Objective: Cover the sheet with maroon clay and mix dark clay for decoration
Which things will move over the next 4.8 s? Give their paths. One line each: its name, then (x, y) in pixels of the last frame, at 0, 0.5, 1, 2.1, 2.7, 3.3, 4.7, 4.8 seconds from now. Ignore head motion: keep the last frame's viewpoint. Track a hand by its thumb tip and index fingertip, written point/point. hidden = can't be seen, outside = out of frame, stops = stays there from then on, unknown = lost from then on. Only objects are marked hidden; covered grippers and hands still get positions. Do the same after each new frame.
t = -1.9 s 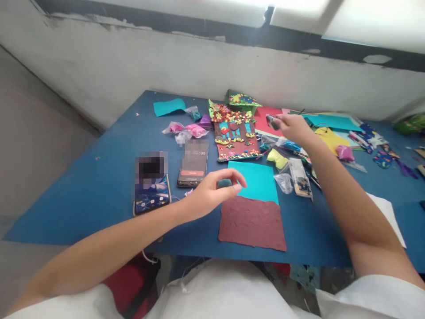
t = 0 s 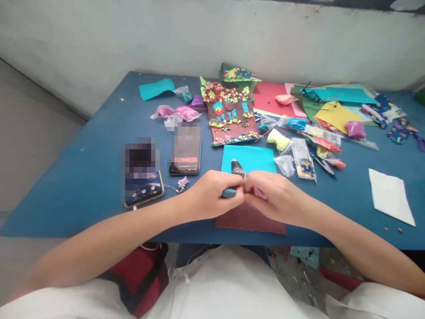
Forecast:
dark teal clay lump: (229, 192) (228, 191) (228, 180) (227, 191) (226, 189) (216, 176) (236, 170) (237, 174)
clear bag of black clay: (238, 171) (244, 164) (257, 164) (244, 183) (250, 185) (235, 168) (248, 158) (248, 158)
black clay piece: hidden hidden hidden hidden (265, 178) (342, 99) (251, 185) (245, 184)
left hand: (240, 189)/(233, 201) (237, 181)/(226, 198) (252, 190)/(247, 152) (231, 177)/(231, 182) (248, 192)/(239, 189) (239, 168)/(228, 182) (253, 180)/(254, 167) (259, 194)/(257, 171)
right hand: (245, 190)/(252, 199) (251, 184)/(258, 199) (268, 172)/(274, 187) (252, 186)/(243, 177) (264, 183)/(260, 182) (337, 102)/(333, 123) (254, 179)/(248, 177) (252, 179)/(246, 178)

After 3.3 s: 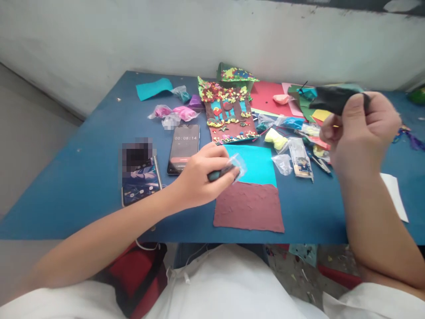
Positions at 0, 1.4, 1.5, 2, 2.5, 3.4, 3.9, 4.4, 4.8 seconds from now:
dark teal clay lump: (214, 175) (234, 169) (235, 173) (234, 177) (237, 187) (224, 183) (225, 181) stops
clear bag of black clay: (233, 167) (246, 158) stops
black clay piece: (337, 99) (249, 184) (243, 183) (249, 178) (249, 193) (298, 143) (266, 170) (250, 176) (251, 177)
left hand: (237, 168)/(227, 181) (250, 179)/(252, 167) (257, 192)/(255, 170) (250, 176)/(249, 184) (252, 189)/(241, 201) (242, 167)/(228, 186) (243, 170)/(240, 180) (241, 178)/(243, 178) (237, 180)/(241, 180)
right hand: (332, 102)/(329, 123) (252, 178)/(246, 176) (250, 178)/(243, 177) (248, 192)/(233, 173) (252, 195)/(245, 196) (301, 117)/(279, 149) (263, 157)/(258, 176) (245, 179)/(243, 179) (244, 181)/(242, 178)

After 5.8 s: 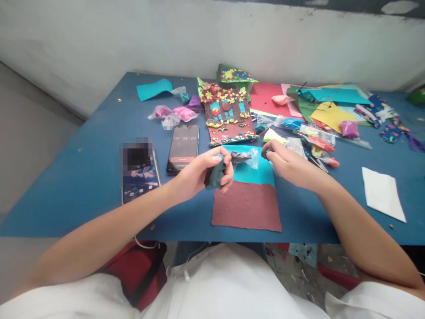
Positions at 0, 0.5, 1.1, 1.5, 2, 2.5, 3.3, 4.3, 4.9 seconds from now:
dark teal clay lump: (215, 175) (218, 177) (218, 178) (213, 164) (222, 173) (221, 173) (223, 185) (220, 177) (222, 182)
clear bag of black clay: (244, 158) (244, 158) (244, 158) (240, 157) (240, 164) (236, 172) (237, 195) (245, 185) (240, 195)
black clay piece: (267, 150) (264, 152) (261, 157) (260, 154) (254, 162) (249, 169) hidden hidden hidden
left hand: (231, 161)/(225, 166) (241, 165)/(224, 176) (245, 172)/(230, 179) (230, 162)/(229, 165) (230, 166)/(235, 165) (230, 170)/(239, 163) (246, 192)/(255, 178) (245, 182)/(241, 182) (243, 181)/(246, 190)
right hand: (267, 154)/(260, 156) (259, 156)/(256, 153) (259, 158)/(255, 160) (258, 158)/(249, 154) (247, 161)/(237, 159) (250, 171)/(239, 168) (249, 180)/(253, 182) (255, 181)/(256, 181) (248, 192)/(238, 192)

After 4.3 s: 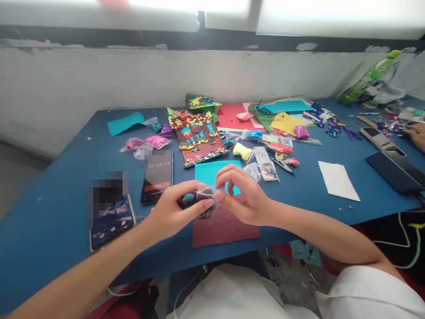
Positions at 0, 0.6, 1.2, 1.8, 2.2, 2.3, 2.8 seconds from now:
dark teal clay lump: (188, 198) (188, 204) (177, 194) (183, 201) (178, 199) (182, 199) (173, 199)
clear bag of black clay: (207, 202) (202, 213) (204, 204) (209, 208) (206, 205) (207, 205) (253, 146)
left hand: (211, 199)/(210, 199) (208, 198)/(213, 206) (199, 189)/(199, 195) (205, 196)/(205, 203) (205, 193)/(204, 201) (206, 193)/(204, 200) (189, 165)/(170, 201)
right hand: (216, 197)/(217, 196) (213, 208)/(205, 210) (213, 195)/(218, 202) (215, 200)/(215, 206) (212, 200)/(221, 205) (214, 201)/(224, 209) (257, 138)/(264, 143)

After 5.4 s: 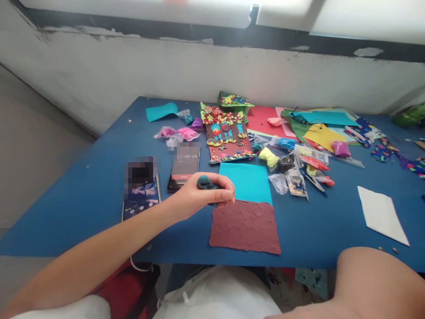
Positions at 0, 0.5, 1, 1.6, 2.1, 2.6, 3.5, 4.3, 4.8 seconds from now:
dark teal clay lump: (206, 183) (208, 187) (209, 188) (223, 191) (231, 199) (240, 198) (241, 214) (231, 188) (239, 201)
left hand: (240, 195)/(230, 198) (238, 196)/(231, 202) (239, 192)/(240, 195) (226, 170)/(239, 176) (232, 200)/(244, 174) (243, 212)/(251, 185) (253, 203)/(234, 220) (233, 169)/(237, 189) (253, 208)/(236, 211)

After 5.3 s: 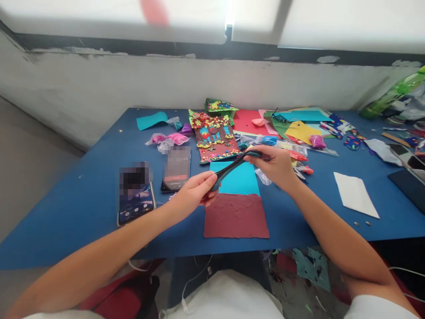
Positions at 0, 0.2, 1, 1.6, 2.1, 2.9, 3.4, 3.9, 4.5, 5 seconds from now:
dark teal clay lump: (232, 166) (232, 160) (230, 175) (224, 182) (226, 182) (223, 193) (231, 167) (223, 188) (227, 194) (229, 182)
left hand: (227, 175)/(211, 190) (221, 167)/(215, 184) (226, 179)/(216, 190) (228, 188)/(234, 181) (226, 187)/(219, 197) (238, 200)/(232, 207) (220, 171)/(224, 187) (232, 184)/(218, 201) (234, 197)/(225, 204) (221, 178)/(223, 188)
right hand: (243, 156)/(243, 155) (243, 159)/(243, 146) (243, 166)/(241, 168) (229, 193)/(220, 162) (230, 176)/(233, 179) (225, 193)/(218, 191) (242, 163)/(242, 142) (231, 176)/(230, 178) (221, 197)/(225, 195) (228, 198)/(220, 169)

